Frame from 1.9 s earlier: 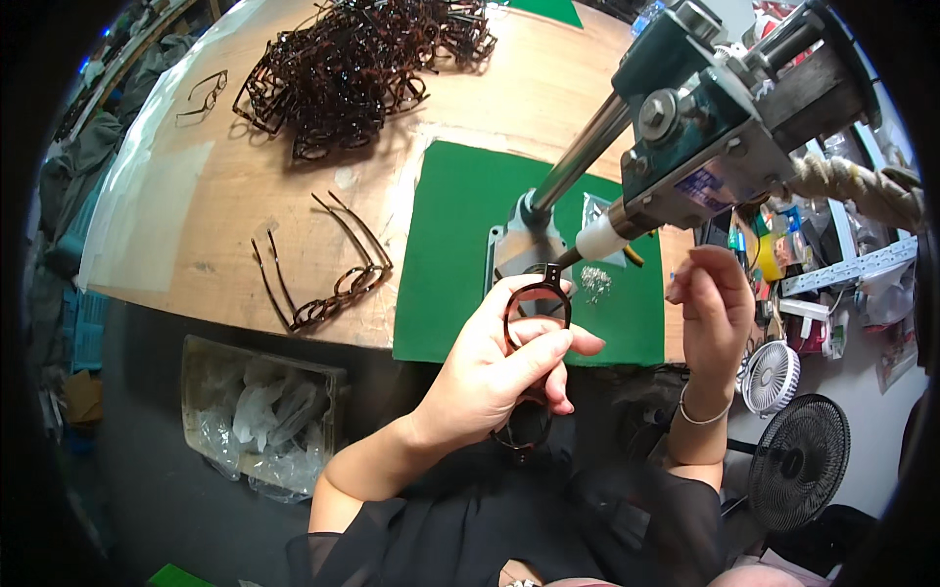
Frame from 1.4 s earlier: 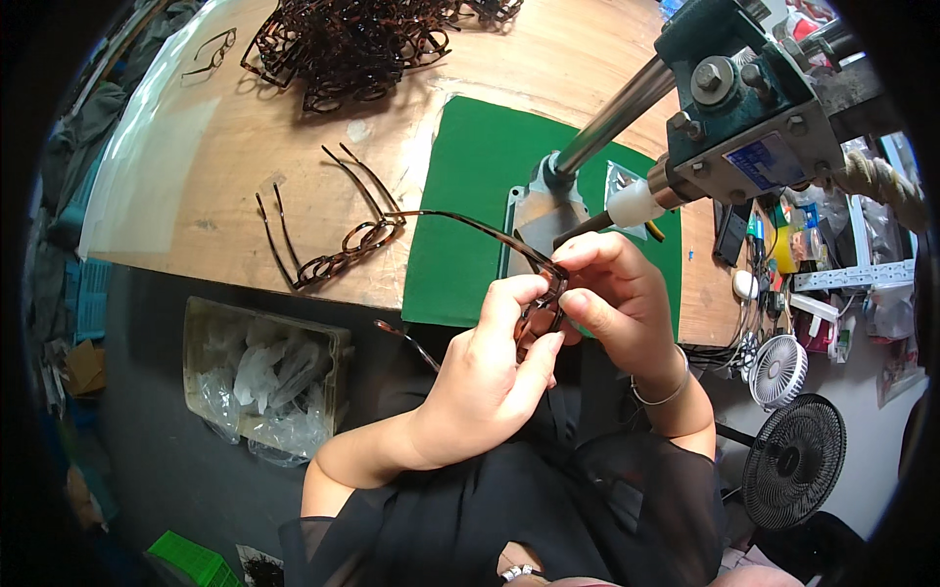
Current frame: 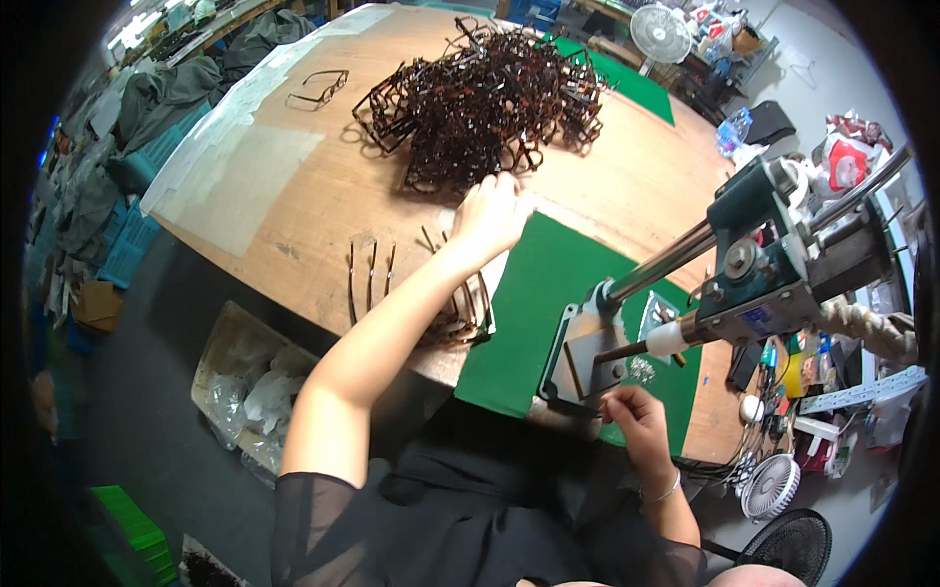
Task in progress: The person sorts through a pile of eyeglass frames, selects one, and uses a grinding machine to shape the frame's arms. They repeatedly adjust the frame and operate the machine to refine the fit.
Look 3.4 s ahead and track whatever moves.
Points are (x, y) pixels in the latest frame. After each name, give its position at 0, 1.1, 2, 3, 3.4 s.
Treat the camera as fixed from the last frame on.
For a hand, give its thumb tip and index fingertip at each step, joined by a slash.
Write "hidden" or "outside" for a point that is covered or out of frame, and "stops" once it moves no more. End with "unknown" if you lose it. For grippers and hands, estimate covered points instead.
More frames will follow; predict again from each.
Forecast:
round tortoiseshell eyeglass frame: (496, 170) (538, 248) (590, 331) (603, 353) (608, 354)
left hand: (530, 215)/(507, 195) (541, 286)/(557, 271) (611, 429)/(581, 325) (602, 440)/(599, 352) (608, 441)/(607, 352)
right hand: (611, 401)/(605, 398) (648, 406)/(652, 397) (628, 398)/(633, 396) (605, 434)/(618, 422) (610, 432)/(620, 421)

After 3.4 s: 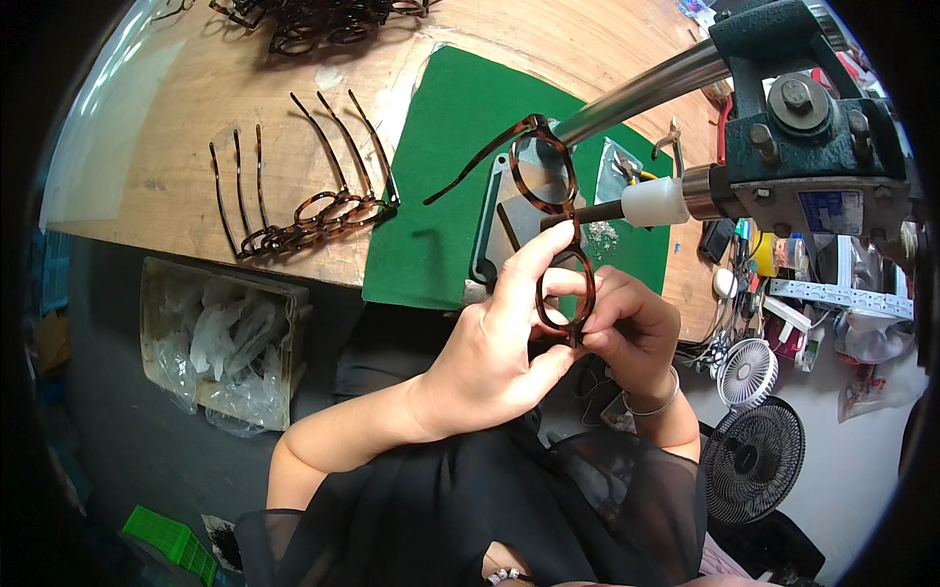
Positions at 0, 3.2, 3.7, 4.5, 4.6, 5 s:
round tortoiseshell eyeglass frame: (561, 227) (643, 113) (538, 200) (563, 308) (571, 324) (550, 350)
left hand: (573, 355)/(560, 226) (662, 234)/(651, 122) (575, 334)/(523, 187) (572, 324)/(571, 312) (578, 345)/(579, 303) (555, 377)/(569, 318)

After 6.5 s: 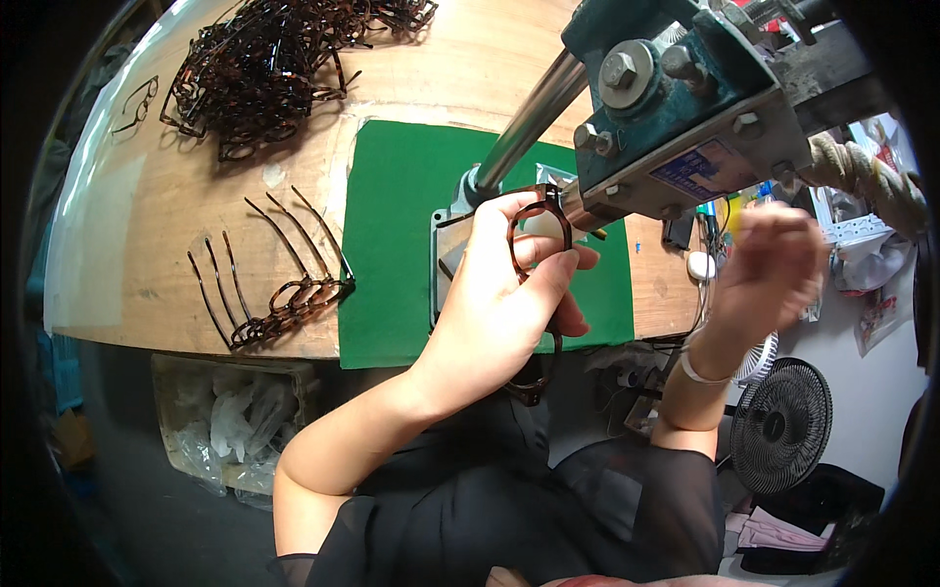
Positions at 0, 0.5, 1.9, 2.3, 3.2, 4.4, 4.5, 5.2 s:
round tortoiseshell eyeglass frame: (538, 286) (564, 304) (325, 269) (284, 305) stops
round tortoiseshell eyeglass frame: hidden hidden hidden hidden (330, 185) (410, 218) (417, 230) (474, 265)
cloth-wrapped press lever: (872, 179) (871, 257) hidden hidden hidden hidden hidden hidden
left hand: (566, 256)/(550, 208) (590, 259)/(555, 211) (371, 255)/(367, 233) (313, 313)/(277, 297) (321, 156)/(358, 119) (432, 301)/(378, 217) (446, 321)/(378, 222) (506, 372)/(465, 267)

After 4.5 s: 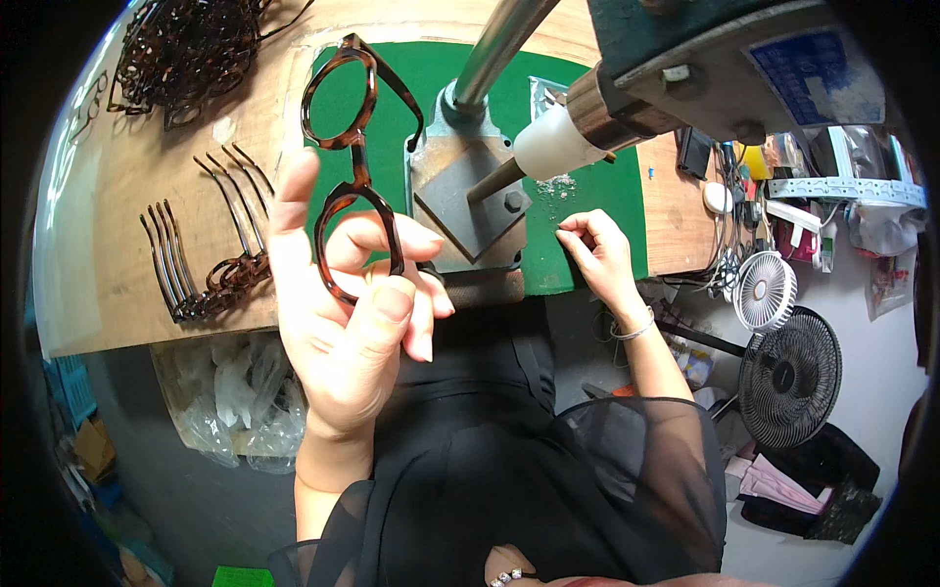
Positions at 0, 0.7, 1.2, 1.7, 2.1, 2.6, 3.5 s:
round tortoiseshell eyeglass frame: (354, 164) (448, 201) (469, 205) (478, 208) (479, 210) (482, 210) (492, 211)
left hand: (399, 292)/(312, 162) (498, 335)/(435, 204) (503, 341)/(449, 210) (520, 347)/(459, 210) (504, 352)/(459, 216) (524, 348)/(461, 214) (523, 349)/(464, 219)
right hand: (563, 234)/(569, 230) (505, 329)/(516, 316) (514, 331)/(523, 315) (520, 331)/(529, 315) (516, 349)/(524, 325) (525, 327)/(537, 315) (524, 341)/(541, 319)

